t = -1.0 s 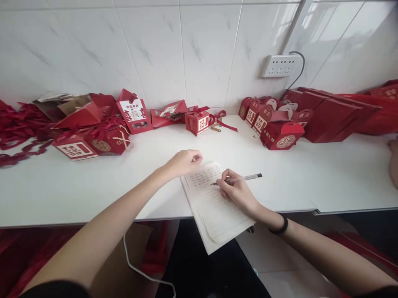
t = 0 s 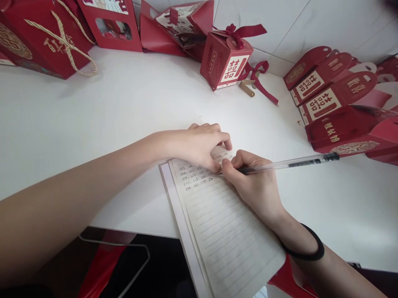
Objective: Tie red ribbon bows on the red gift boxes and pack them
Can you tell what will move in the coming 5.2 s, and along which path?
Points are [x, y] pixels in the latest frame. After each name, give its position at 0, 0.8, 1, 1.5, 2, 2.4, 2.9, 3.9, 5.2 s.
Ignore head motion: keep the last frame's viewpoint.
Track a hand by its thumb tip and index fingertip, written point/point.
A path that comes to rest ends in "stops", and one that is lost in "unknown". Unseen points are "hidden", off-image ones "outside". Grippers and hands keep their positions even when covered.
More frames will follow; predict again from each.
clear pen with black grip: [281, 165] [281, 164] [282, 163] [296, 160] [254, 160] stops
red gift box with gold rope handle: [44, 37] [44, 37] [44, 37] [44, 37] [44, 37] [46, 38] [81, 65] [105, 190] [120, 190]
left hand: [219, 170]/[228, 152] [220, 163]/[225, 152] [220, 162]/[227, 152] [220, 172]/[228, 152] [203, 114]/[206, 114] [41, 39]/outside [52, 71]/outside unknown
right hand: [225, 162]/[242, 178] [225, 164]/[244, 178] [226, 163]/[243, 178] [241, 151]/[255, 170] [263, 145]/[254, 129] [256, 144]/[248, 140] [261, 142]/[250, 141] unknown

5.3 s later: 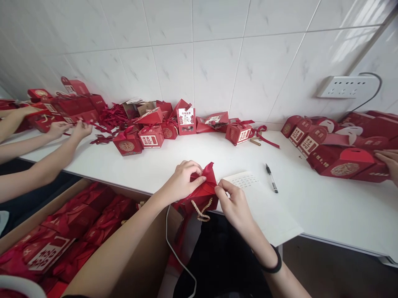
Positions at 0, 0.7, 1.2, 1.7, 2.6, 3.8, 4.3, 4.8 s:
red gift box with gold rope handle: [200, 193] [204, 191] [210, 190] [210, 198] [210, 196] [208, 199] [211, 200] [213, 198]
left hand: [206, 177]/[202, 181] [199, 174]/[206, 180] [207, 184]/[207, 185] [207, 185]/[206, 188] [211, 181]/[208, 186] [215, 186]/[213, 189] [214, 188]/[211, 191] [201, 180]/[192, 196]
right hand: [217, 186]/[225, 197] [246, 195]/[248, 198] [193, 200]/[188, 202] [184, 206]/[180, 207] [225, 198]/[232, 210] [226, 177]/[221, 178] [229, 179]/[226, 183] [222, 174]/[235, 189]

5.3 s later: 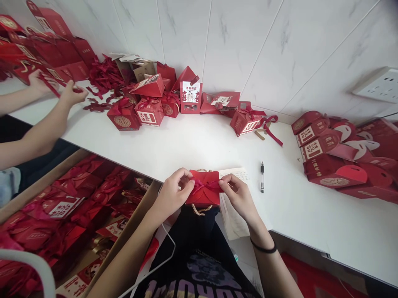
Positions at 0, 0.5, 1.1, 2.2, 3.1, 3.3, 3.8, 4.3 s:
red gift box with gold rope handle: [204, 190] [212, 187] [221, 188] [220, 190] [225, 188] [224, 188] [223, 192] [220, 191]
left hand: [194, 180]/[193, 183] [203, 173]/[200, 179] [207, 176]/[204, 178] [221, 180]/[219, 183] [220, 186]/[219, 186] [220, 185]/[219, 185] [222, 187]/[220, 187] [210, 171]/[207, 168]
right hand: [220, 180]/[223, 187] [229, 181]/[230, 190] [239, 181]/[239, 188] [237, 195]/[238, 199] [210, 196]/[202, 196] [206, 192]/[201, 200] [244, 191]/[246, 184] [264, 183]/[258, 190]

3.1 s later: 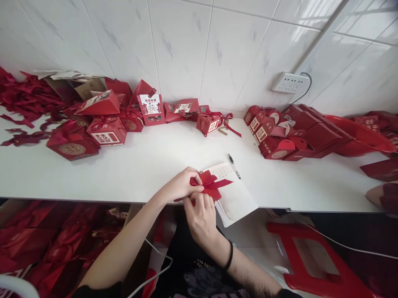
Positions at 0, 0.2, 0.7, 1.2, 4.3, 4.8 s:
red gift box with gold rope handle: [206, 187] [205, 188] [205, 192] [202, 192] [81, 226] [63, 224]
left hand: [202, 187]/[200, 188] [201, 187]/[200, 186] [203, 188]/[202, 188] [188, 177]/[185, 175] [88, 233]/[61, 224] [76, 222]/[54, 218]
right hand: [195, 200]/[187, 203] [190, 198]/[187, 207] [221, 184]/[222, 178] [234, 172]/[232, 179] unknown

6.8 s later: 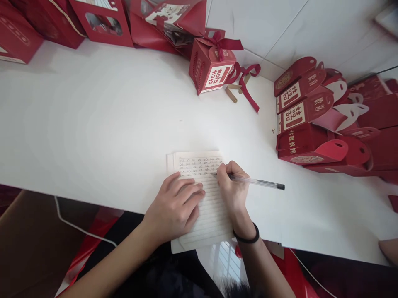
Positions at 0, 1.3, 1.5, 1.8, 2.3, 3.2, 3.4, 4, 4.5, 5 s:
clear pen with black grip: [250, 180] [256, 181] [259, 185] [232, 153] stops
red gift box with petal top and red cord: [211, 66] [211, 66] [211, 66] [211, 66] [206, 65] [194, 97] [193, 100] [212, 124] [211, 127] [212, 123]
left hand: [196, 202]/[206, 196] [196, 203]/[205, 197] [197, 203]/[206, 199] [188, 180]/[198, 176] [205, 87]/[180, 58] [193, 123]/[171, 77] [176, 91]/[172, 91] [198, 125]/[187, 122] [196, 109]/[181, 120] [190, 111]/[176, 120]
right hand: [222, 166]/[230, 181] [227, 167]/[235, 182] [229, 163]/[234, 180] [221, 135]/[221, 136] [240, 134]/[241, 111] [199, 117]/[216, 94] [216, 107]/[215, 114] [240, 107]/[235, 115] [248, 106]/[240, 121] [269, 105]/[253, 122]

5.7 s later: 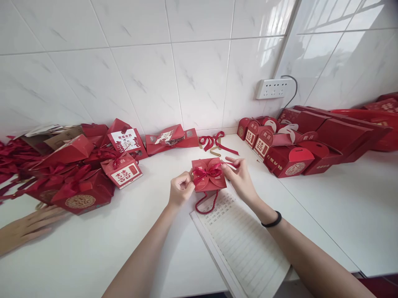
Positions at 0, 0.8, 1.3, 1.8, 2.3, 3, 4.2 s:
left hand: [192, 184]/[182, 190] [198, 187]/[197, 175] [194, 171]/[194, 173] [195, 177]/[192, 180] [188, 176]/[190, 174] [191, 180]/[196, 177] [193, 182]/[198, 180]
right hand: [224, 163]/[233, 165] [219, 167]/[222, 173] [214, 172]/[218, 177] [217, 175]/[222, 175] [216, 176]/[218, 176] [217, 173]/[215, 174] [215, 176]/[215, 174]

